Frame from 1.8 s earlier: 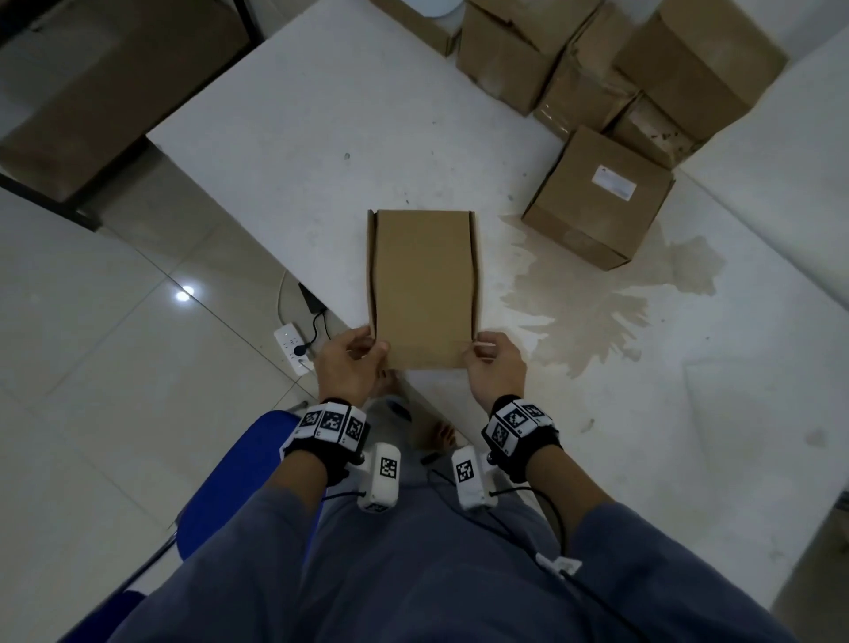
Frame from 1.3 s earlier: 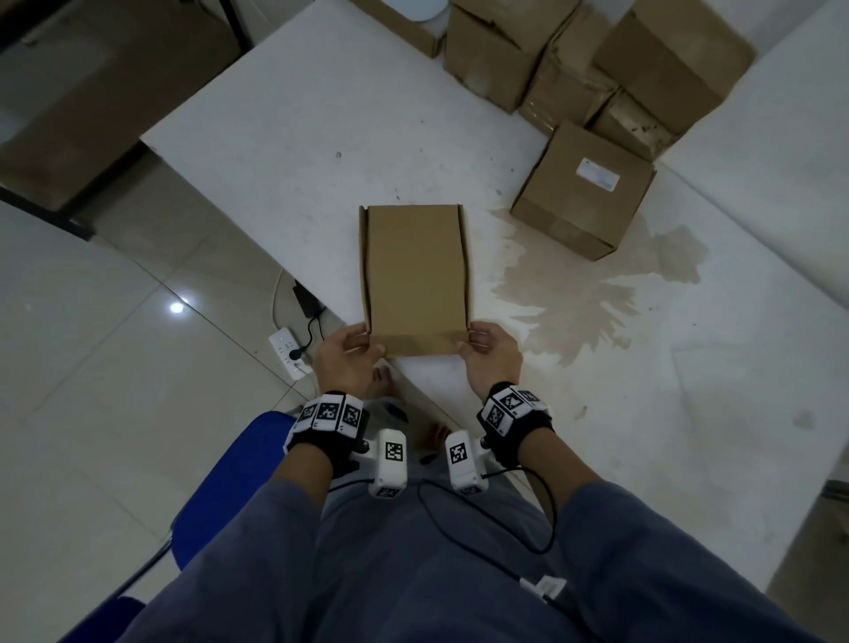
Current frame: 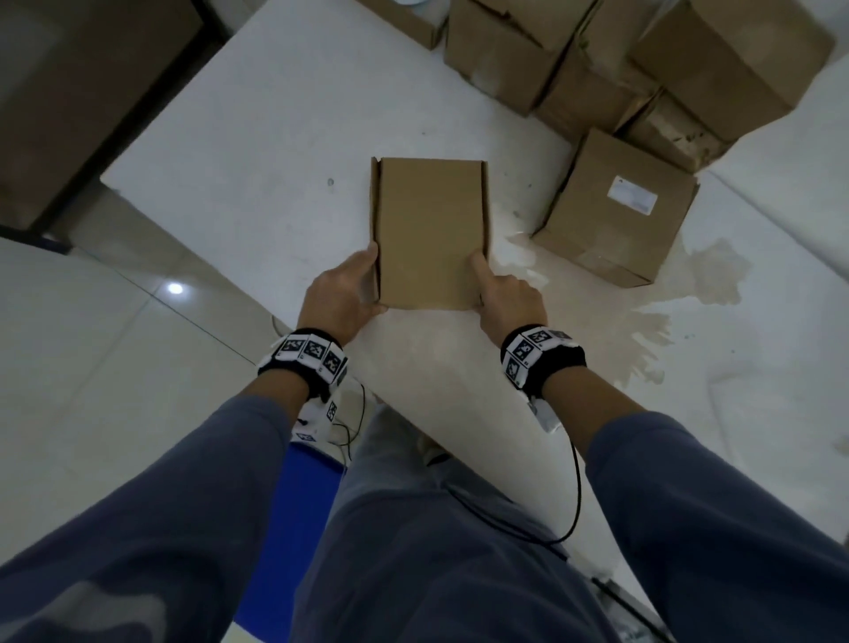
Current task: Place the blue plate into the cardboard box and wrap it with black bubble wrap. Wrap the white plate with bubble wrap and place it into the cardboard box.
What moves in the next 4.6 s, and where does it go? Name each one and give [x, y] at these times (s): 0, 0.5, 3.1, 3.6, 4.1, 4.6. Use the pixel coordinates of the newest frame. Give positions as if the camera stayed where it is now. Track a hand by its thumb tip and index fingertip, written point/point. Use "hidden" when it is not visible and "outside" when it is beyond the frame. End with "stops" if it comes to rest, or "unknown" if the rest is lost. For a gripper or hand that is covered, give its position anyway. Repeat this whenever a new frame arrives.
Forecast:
flat brown cardboard box: [430, 233] [423, 204] hidden hidden hidden [620, 186]
left hand: [383, 315]/[369, 249] [411, 307]/[406, 261] unknown
right hand: [493, 305]/[476, 262] [484, 266]/[474, 202] unknown

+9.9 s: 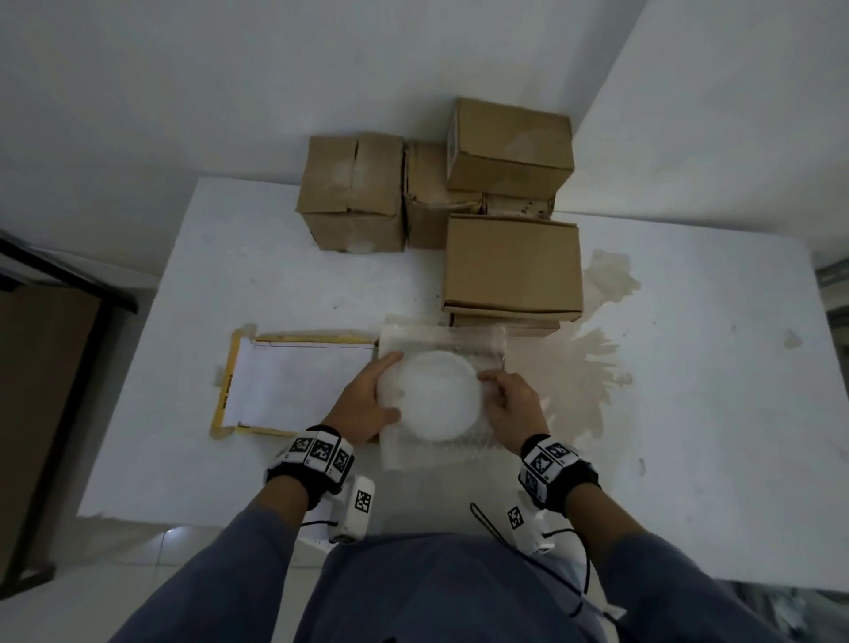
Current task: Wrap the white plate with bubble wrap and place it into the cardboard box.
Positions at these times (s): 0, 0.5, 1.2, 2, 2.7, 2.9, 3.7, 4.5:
left hand: [398, 412]/[405, 357] [391, 410]/[397, 371] [398, 442]/[411, 350] [398, 432]/[409, 352] [410, 434]/[430, 362] [414, 437]/[442, 355] [391, 443]/[418, 369] [427, 438]/[424, 363]
right hand: [491, 393]/[479, 379] [491, 393]/[478, 375] [443, 440]/[463, 358] [454, 431]/[471, 357] [453, 432]/[459, 357] [445, 432]/[459, 350] [453, 430]/[474, 360] [437, 435]/[470, 351]

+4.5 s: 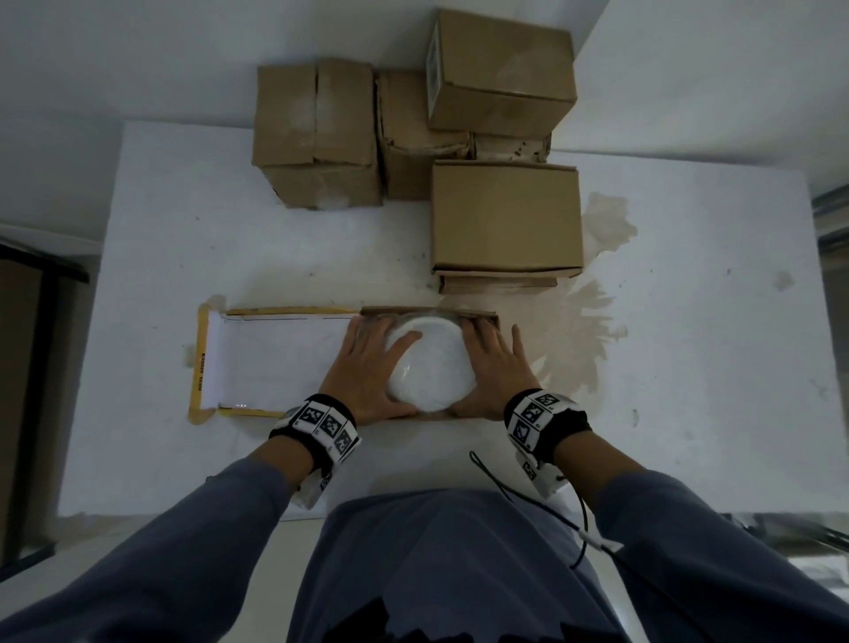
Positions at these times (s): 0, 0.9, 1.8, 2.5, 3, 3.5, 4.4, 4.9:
cardboard box with yellow-edged lid: [345, 363] [345, 363] [345, 363] [345, 363] [352, 363] [324, 354] [305, 333] [313, 369]
white plate: [431, 363] [431, 363] [431, 363] [431, 363] [430, 362] [384, 386] [366, 384] [366, 384]
clear bubble wrap sheet: [431, 363] [433, 356] [434, 355] [433, 357] [431, 352] [386, 376] [369, 383] [369, 383]
left hand: [423, 411]/[415, 332] [410, 414]/[404, 320] [407, 404]/[417, 310] [413, 406]/[413, 321] [390, 404]/[396, 338] [309, 394]/[293, 382] [253, 366]/[244, 351] [281, 398]/[257, 369]
right hand: [433, 407]/[462, 316] [444, 406]/[460, 322] [418, 370]/[450, 326] [452, 361]/[477, 329] [452, 402]/[478, 321] [407, 440]/[436, 393] [392, 345]/[393, 331] [334, 287]/[313, 294]

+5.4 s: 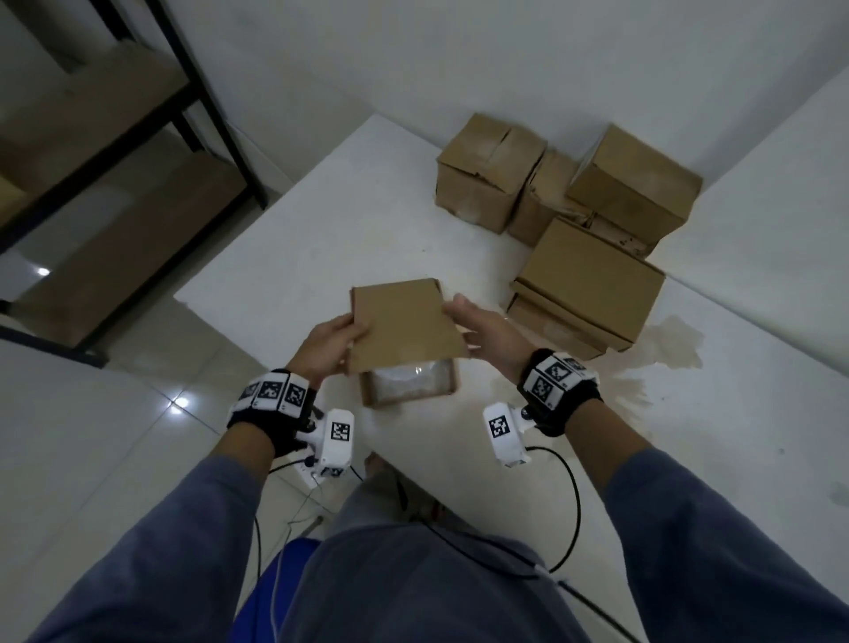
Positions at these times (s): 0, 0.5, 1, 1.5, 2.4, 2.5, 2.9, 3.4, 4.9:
cardboard box with yellow-edged lid: [405, 338] [404, 350] [403, 353] [403, 351] [402, 347] [402, 346] [402, 334] [404, 304] [415, 278]
left hand: [365, 320]/[371, 315] [369, 400]/[364, 390] [374, 406]/[363, 404] [372, 408]/[358, 407] [370, 420]/[360, 397] [371, 419]/[356, 382] [367, 403]/[364, 366] [361, 371]/[365, 338] [417, 331]/[450, 279]
right hand: [456, 291]/[433, 310] [446, 387]/[444, 359] [451, 397]/[449, 362] [451, 398]/[459, 384] [458, 402]/[458, 383] [460, 399]/[459, 365] [460, 386]/[446, 354] [459, 362]/[447, 332] [466, 313]/[463, 313]

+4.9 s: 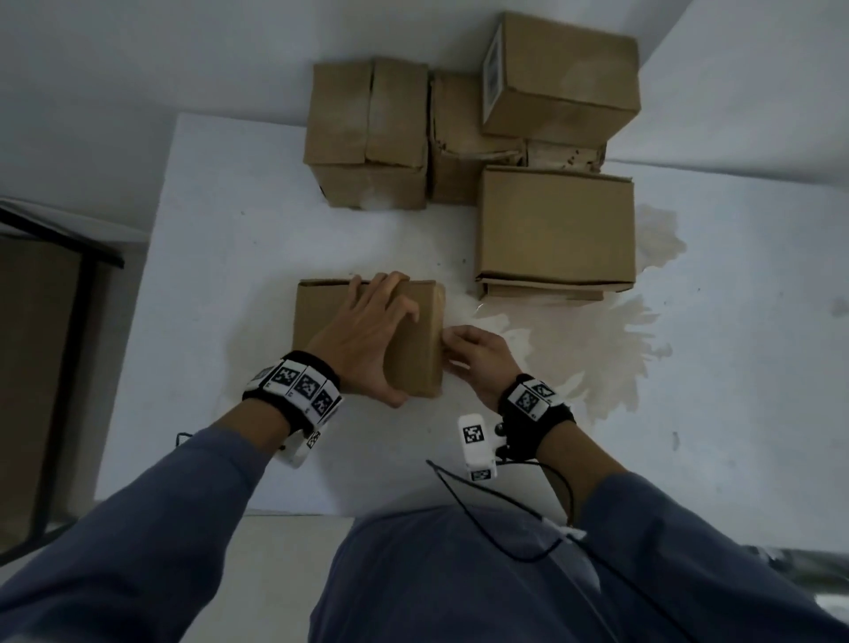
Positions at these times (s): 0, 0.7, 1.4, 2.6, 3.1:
cardboard box with yellow-edged lid: [369, 337] [386, 336] [388, 345] [574, 210] [582, 216]
left hand: [410, 403]/[410, 317] [434, 398]/[420, 317] [450, 398]/[432, 309] [498, 265]/[510, 206] [485, 306]/[494, 299]
right hand: [443, 336]/[441, 339] [457, 326]/[448, 328] [433, 339]/[441, 339] [614, 211]/[651, 192] [662, 266]/[665, 257]

